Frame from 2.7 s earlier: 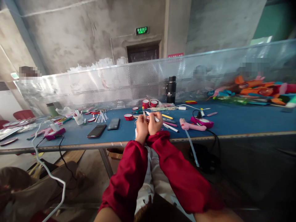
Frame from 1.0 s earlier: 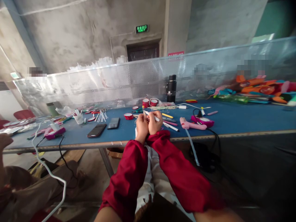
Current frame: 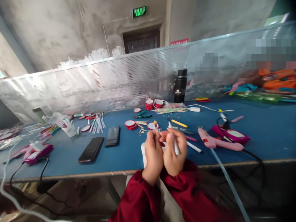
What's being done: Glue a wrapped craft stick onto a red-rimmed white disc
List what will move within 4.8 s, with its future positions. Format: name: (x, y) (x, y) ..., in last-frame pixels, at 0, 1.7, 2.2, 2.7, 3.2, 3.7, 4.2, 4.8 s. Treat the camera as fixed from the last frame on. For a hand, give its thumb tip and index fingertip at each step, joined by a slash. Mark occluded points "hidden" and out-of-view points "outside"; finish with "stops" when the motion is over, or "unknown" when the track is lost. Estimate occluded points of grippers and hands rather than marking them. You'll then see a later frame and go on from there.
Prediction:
wooden craft stick with yellow wrapped tip: (157, 129) hidden hidden (165, 135) (159, 130) (157, 131) stops
white marker pen: (174, 139) hidden hidden (178, 140) (178, 141) (202, 169) (204, 137) (187, 133)

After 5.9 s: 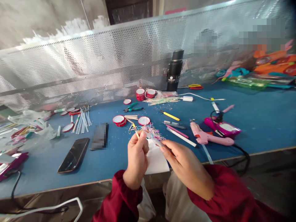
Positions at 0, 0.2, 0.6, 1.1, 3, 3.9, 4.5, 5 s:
wooden craft stick with yellow wrapped tip: (136, 132) (140, 133) (141, 136) (144, 131) (141, 129) (141, 132) (160, 122) (160, 125)
white marker pen: (160, 144) (157, 141) (155, 141) (178, 132) (176, 140) stops
pink hot glue gun: (207, 136) (207, 136) (207, 136) (207, 136) hidden (169, 131) (185, 122) (184, 125)
left hand: (145, 131)/(145, 137) (148, 132)/(148, 139) (147, 134)/(150, 138) (149, 133)/(151, 133) (140, 129)/(148, 134) (142, 132)/(148, 134) (162, 142)/(161, 150) (161, 142)/(163, 146)
right hand: (161, 146)/(158, 148) (160, 144)/(157, 146) (158, 143)/(156, 151) (183, 140)/(179, 133) unknown

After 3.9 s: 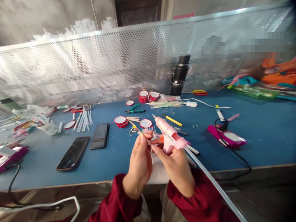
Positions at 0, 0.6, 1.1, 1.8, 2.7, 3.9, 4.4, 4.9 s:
wooden craft stick with yellow wrapped tip: (142, 135) (162, 127) (162, 130) (155, 138) (147, 135) (150, 138) stops
pink hot glue gun: (171, 136) (189, 128) (190, 130) (183, 137) (187, 154) hidden (183, 159) (184, 160)
left hand: (144, 135)/(149, 137) (163, 147)/(162, 155) (162, 147)/(164, 151) (151, 132)/(155, 132) (143, 129)/(143, 131) (148, 132)/(148, 134) (148, 132)/(146, 134) (147, 131)/(146, 133)
right hand: (152, 142)/(153, 138) (166, 133)/(168, 136) (168, 136)/(171, 136) (161, 145)/(163, 152) (177, 158)/(170, 156) unknown

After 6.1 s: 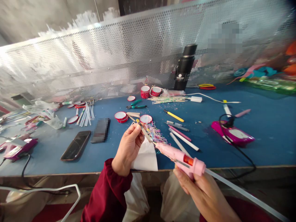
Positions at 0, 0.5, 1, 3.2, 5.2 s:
wooden craft stick with yellow wrapped tip: (144, 131) (145, 132) (142, 130) (164, 171) hidden
pink hot glue gun: (182, 160) (187, 158) (192, 157) (209, 135) (209, 135)
left hand: (141, 124)/(141, 127) (141, 124)/(140, 125) (138, 123)/(138, 124) (161, 159)/(162, 154) (142, 121)/(148, 110)

